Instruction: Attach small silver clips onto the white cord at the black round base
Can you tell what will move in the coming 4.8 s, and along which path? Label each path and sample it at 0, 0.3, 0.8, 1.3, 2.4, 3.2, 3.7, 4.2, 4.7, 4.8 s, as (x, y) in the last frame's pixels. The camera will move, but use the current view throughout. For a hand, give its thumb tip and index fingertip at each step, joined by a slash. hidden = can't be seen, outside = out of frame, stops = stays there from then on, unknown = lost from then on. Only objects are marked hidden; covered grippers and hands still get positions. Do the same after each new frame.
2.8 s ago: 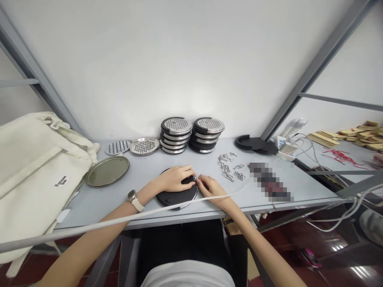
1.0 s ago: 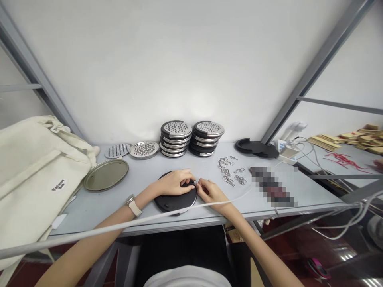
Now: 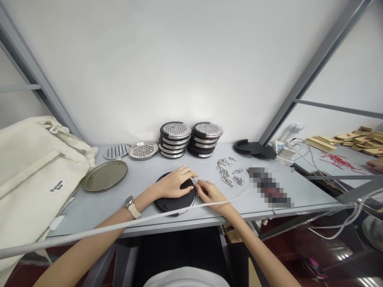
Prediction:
right hand: (196, 186)/(200, 194) (196, 186)/(197, 193) (196, 185)/(193, 190) (196, 187)/(199, 194) (197, 187)/(197, 193) (196, 187)/(199, 195) stops

